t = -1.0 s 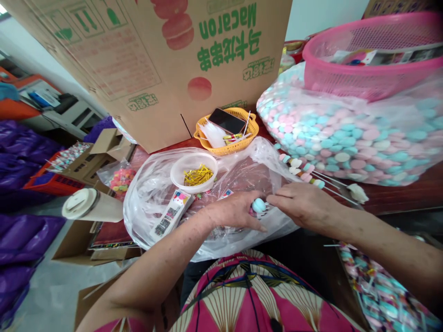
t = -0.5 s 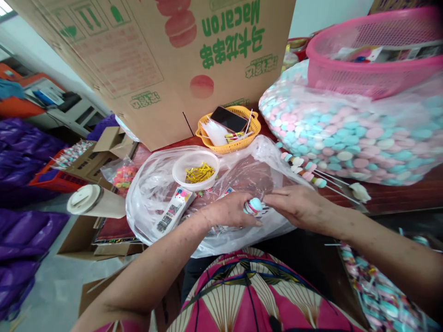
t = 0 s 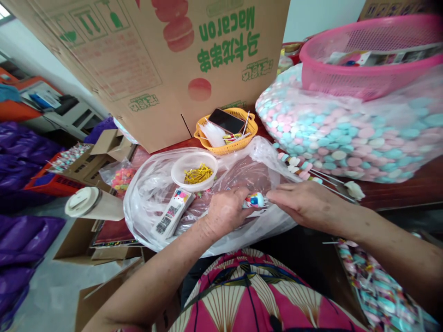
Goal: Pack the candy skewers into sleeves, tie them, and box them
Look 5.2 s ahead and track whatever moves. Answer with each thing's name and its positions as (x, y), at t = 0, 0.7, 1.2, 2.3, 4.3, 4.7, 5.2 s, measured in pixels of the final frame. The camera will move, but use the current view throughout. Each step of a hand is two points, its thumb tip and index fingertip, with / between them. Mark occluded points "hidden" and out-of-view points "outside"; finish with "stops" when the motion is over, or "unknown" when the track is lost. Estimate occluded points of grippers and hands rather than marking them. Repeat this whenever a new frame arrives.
pastel candy skewer: (253, 200) (236, 208) (223, 213) (200, 237) (178, 230) (179, 226) (206, 222)
clear printed candy sleeve: (249, 202) (236, 208) (227, 208) (199, 240) (178, 233) (179, 228) (206, 225)
gold twist tie: hidden hidden hidden hidden hidden (196, 165) (202, 197)
left hand: (257, 209)/(251, 197) (250, 206)/(252, 198) (235, 203)/(236, 213) (221, 220)/(221, 228) (177, 211)/(182, 216) (178, 206)/(183, 210) (211, 200)/(214, 204)
right hand: (277, 202)/(271, 208) (252, 200)/(256, 209) (242, 194)/(247, 202) (222, 216)/(214, 215) (195, 180)/(197, 174) (201, 169)/(200, 171) (211, 202)/(199, 193)

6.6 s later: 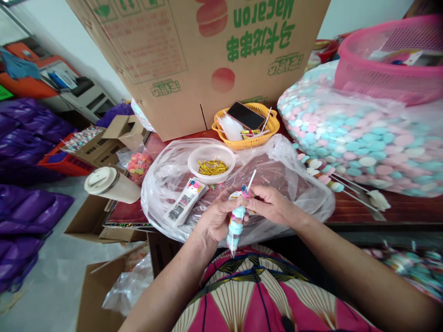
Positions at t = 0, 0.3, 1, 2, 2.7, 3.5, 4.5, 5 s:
pastel candy skewer: (237, 221) (237, 217) (239, 220) (241, 224) (243, 197) (270, 211) (317, 150) outside
clear printed candy sleeve: (236, 226) (236, 222) (238, 224) (240, 227) (241, 195) (269, 213) (318, 146) outside
gold twist tie: (242, 199) (247, 203) (246, 197) (244, 193) (259, 211) (276, 193) hidden hidden
left hand: (247, 200)/(243, 188) (248, 196)/(243, 197) (250, 198)/(250, 199) (247, 189)/(248, 192) (221, 155)/(263, 182) (281, 207)/(285, 210) (330, 182)/(309, 187) (267, 193)/(258, 192)
right hand: (238, 202)/(244, 208) (249, 196)/(262, 206) (246, 202)/(240, 206) (252, 199)/(249, 204) (270, 193)/(274, 203) (277, 199)/(283, 206) (318, 195)/(328, 207) outside

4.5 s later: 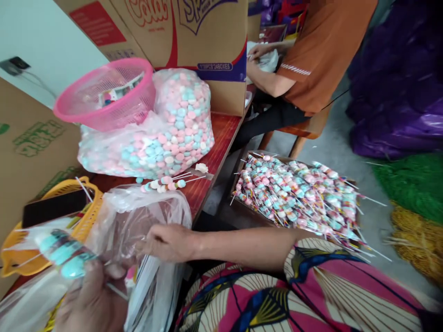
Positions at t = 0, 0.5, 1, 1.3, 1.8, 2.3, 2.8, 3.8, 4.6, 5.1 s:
pastel candy skewer: (68, 254) (263, 158) hidden hidden hidden hidden hidden hidden hidden hidden
clear printed candy sleeve: (64, 251) (263, 158) hidden hidden hidden hidden hidden hidden hidden hidden
pastel candy skewer: hidden hidden hidden hidden hidden hidden hidden hidden (123, 223) (143, 207)
clear printed candy sleeve: hidden (132, 287) (132, 287) (132, 287) (126, 289) (137, 273) (118, 275) (133, 280) (129, 279) (121, 279)
left hand: (122, 248)/(127, 258) (121, 291)/(124, 289) (128, 312)/(112, 316) (126, 306)/(128, 309) (121, 306)/(115, 301) (125, 295)/(123, 286) (96, 303)/(106, 279) (124, 297)/(129, 293) (112, 300)/(123, 305) (100, 302)/(116, 306)
right hand: (126, 267)/(148, 259) (255, 155)/(256, 152) (158, 258)/(161, 256) (142, 275)/(150, 273) (118, 280)/(128, 274) (125, 268)/(131, 264) (104, 289)/(118, 281) (119, 274)/(143, 270) (113, 286)/(125, 279) (155, 199)/(166, 203)

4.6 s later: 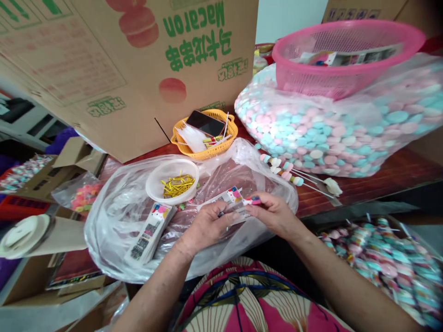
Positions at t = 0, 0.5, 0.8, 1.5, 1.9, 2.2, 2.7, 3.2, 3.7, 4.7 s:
pastel candy skewer: (284, 172) (287, 170) (288, 175) (255, 203) (247, 215) (246, 212) (248, 213) (237, 216) (237, 226) (208, 213)
clear printed candy sleeve: (239, 208) (227, 199) (219, 202) (232, 209) (242, 217) (242, 212) (247, 212) (233, 215) (238, 223) (213, 209)
left hand: (239, 214)/(234, 222) (224, 205)/(224, 216) (211, 207)/(218, 204) (228, 215)/(231, 210) (258, 237)/(251, 223) (259, 234)/(252, 216) (258, 226)/(251, 192) (237, 235)/(236, 219) (250, 238)/(245, 223) (214, 208)/(217, 217)
right hand: (247, 207)/(245, 208) (287, 170)/(287, 179) (301, 172)/(299, 176) (300, 195)/(283, 193) (280, 202)/(268, 208) (277, 202)/(269, 209) (267, 209)/(263, 216) (281, 200)/(272, 206) (255, 216)/(252, 221) (225, 211)/(228, 208)

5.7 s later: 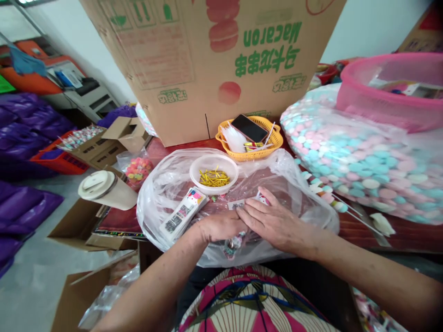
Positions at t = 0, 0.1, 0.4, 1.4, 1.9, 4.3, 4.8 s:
pastel candy skewer: (235, 242) (229, 243) (250, 236) (212, 223) (230, 227) (352, 204) hidden
clear printed candy sleeve: (235, 243) (227, 244) (250, 236) (212, 227) (229, 230) (352, 204) hidden
gold twist tie: hidden hidden hidden (216, 195) (226, 202) hidden hidden
left hand: (252, 223)/(250, 230) (253, 230)/(248, 237) (232, 229)/(232, 230) (218, 198)/(220, 202) (232, 206)/(238, 211) (343, 238)/(334, 230) (251, 201)/(247, 194)
right hand: (256, 221)/(241, 215) (252, 223)/(243, 221) (240, 227)/(248, 238) (223, 197)/(228, 205) (232, 203)/(238, 211) (355, 229)/(341, 227) unknown

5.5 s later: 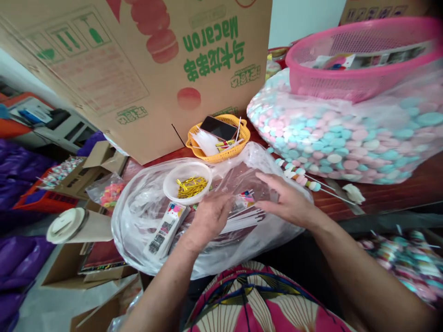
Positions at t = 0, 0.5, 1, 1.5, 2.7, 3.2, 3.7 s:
pastel candy skewer: (303, 181) (303, 181) (303, 181) (321, 165) (279, 222) (269, 228) hidden
clear printed candy sleeve: (237, 202) (254, 213) (257, 212) (238, 204) (256, 234) (269, 231) hidden
left hand: (236, 200)/(242, 202) (255, 213)/(250, 219) (256, 214)/(249, 224) (232, 213)/(240, 209) (270, 260)/(253, 250) (289, 253)/(275, 237) (261, 223)/(265, 229)
right hand: (252, 199)/(248, 177) (259, 209)/(265, 216) (270, 195)/(279, 213) (339, 185)/(330, 183) (335, 213)/(306, 211) (289, 229)/(277, 233) (282, 231)/(244, 216)

